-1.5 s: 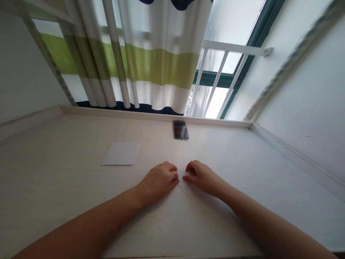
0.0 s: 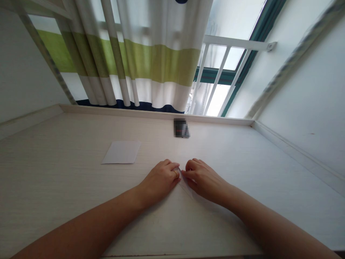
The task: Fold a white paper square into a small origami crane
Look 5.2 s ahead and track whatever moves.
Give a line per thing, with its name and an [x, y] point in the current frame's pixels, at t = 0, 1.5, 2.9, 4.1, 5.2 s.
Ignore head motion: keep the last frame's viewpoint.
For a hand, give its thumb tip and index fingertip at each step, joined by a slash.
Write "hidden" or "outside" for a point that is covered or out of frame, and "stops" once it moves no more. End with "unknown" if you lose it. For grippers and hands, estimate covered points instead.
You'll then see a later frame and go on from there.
left hand: [181, 176]/[180, 178] [179, 177]/[181, 171] [182, 176]/[183, 175] [181, 178]/[177, 167] [181, 178]/[177, 172]

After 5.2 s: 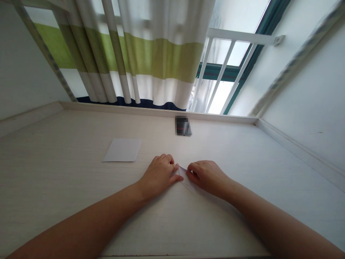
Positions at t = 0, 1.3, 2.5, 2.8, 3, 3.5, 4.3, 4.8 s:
folded white origami paper: [183, 175] [185, 177] [186, 181] [187, 182] [187, 181] [187, 181] [182, 177] [183, 177]
right hand: [189, 171]/[192, 176] [193, 182]/[189, 183] [196, 182]/[188, 180] [199, 184]/[187, 180] [198, 185]/[185, 177] [209, 184]/[191, 178] [195, 183]/[186, 172] [194, 182]/[185, 173]

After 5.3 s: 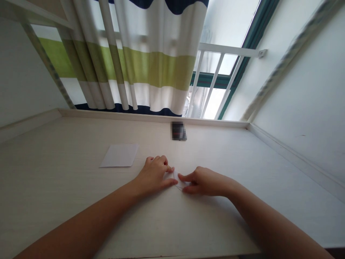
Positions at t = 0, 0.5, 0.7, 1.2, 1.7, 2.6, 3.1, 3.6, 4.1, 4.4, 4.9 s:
folded white origami paper: [179, 181] [180, 179] [181, 179] [184, 182] [186, 184] [188, 184] [184, 184] [183, 180] stops
left hand: [178, 181]/[175, 171] [176, 181]/[170, 183] [179, 187]/[176, 184] [179, 197]/[183, 194] [180, 204]/[188, 197] [183, 209]/[193, 199] [183, 189]/[185, 189] [184, 193]/[185, 192] [185, 195]/[185, 191] [184, 194]/[185, 192] [184, 197]/[185, 191]
right hand: [186, 191]/[179, 181] [188, 179]/[180, 174] [188, 174]/[181, 173] [187, 184]/[187, 177] [189, 185]/[190, 180] [191, 181]/[191, 179] [185, 174]/[180, 174] [187, 176]/[181, 173] [189, 178]/[185, 180] [190, 179]/[186, 184] [190, 183]/[185, 185]

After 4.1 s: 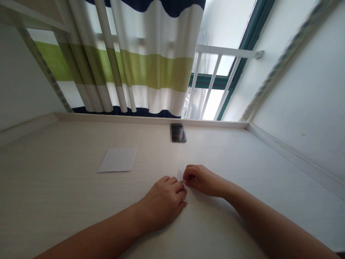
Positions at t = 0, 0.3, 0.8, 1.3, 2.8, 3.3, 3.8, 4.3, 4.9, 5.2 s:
folded white origami paper: [182, 183] [182, 183] [183, 185] [184, 188] [184, 188] [185, 190] [184, 192] [184, 190] [178, 178] [178, 178]
left hand: [186, 200]/[186, 196] [185, 199]/[186, 197] [185, 202]/[186, 196] [183, 203]/[185, 198] [180, 194]/[184, 189] [184, 197]/[185, 189] [181, 197]/[183, 190] [180, 195]/[183, 190] [178, 188]/[183, 169] [178, 192]/[176, 180]
right hand: [189, 181]/[186, 184] [191, 182]/[187, 188] [191, 188]/[186, 189] [197, 189]/[191, 197] [196, 192]/[187, 192] [195, 190]/[189, 191] [196, 191]/[188, 194] [193, 191]/[192, 196] [187, 178]/[185, 182] [186, 179]/[185, 182]

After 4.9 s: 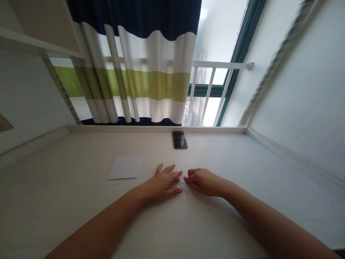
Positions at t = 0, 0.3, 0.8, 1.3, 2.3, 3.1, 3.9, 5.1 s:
left hand: [182, 192]/[185, 173] [182, 195]/[179, 184] [179, 190]/[181, 180] [182, 181]/[178, 168] [184, 183]/[184, 176] [184, 183]/[179, 178] [173, 179]/[178, 172] [180, 175]/[184, 177]
right hand: [189, 182]/[188, 186] [188, 183]/[188, 186] [185, 185]/[186, 183] [183, 175]/[181, 176] [185, 168]/[185, 170] [190, 184]/[180, 179] [186, 184]/[182, 184] [186, 188]/[188, 190]

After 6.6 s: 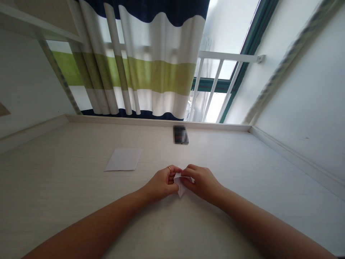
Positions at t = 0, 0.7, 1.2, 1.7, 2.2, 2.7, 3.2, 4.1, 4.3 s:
folded white origami paper: [181, 184] [184, 178] [185, 179] [184, 180] [182, 181] [183, 184] [184, 185] [183, 189] [183, 189]
left hand: [177, 188]/[184, 173] [179, 167]/[184, 171] [182, 171]/[183, 172] [184, 175]/[183, 176] [184, 175]/[181, 177] [185, 178]/[183, 179] [185, 180]/[183, 179] [183, 188]/[183, 186] [183, 189]/[183, 187]
right hand: [184, 178]/[182, 178] [184, 173]/[183, 175] [182, 173]/[186, 175] [183, 172]/[187, 174] [182, 171]/[185, 175] [181, 172]/[182, 174] [184, 169]/[180, 171] [188, 173]/[184, 175] [188, 174]/[184, 176]

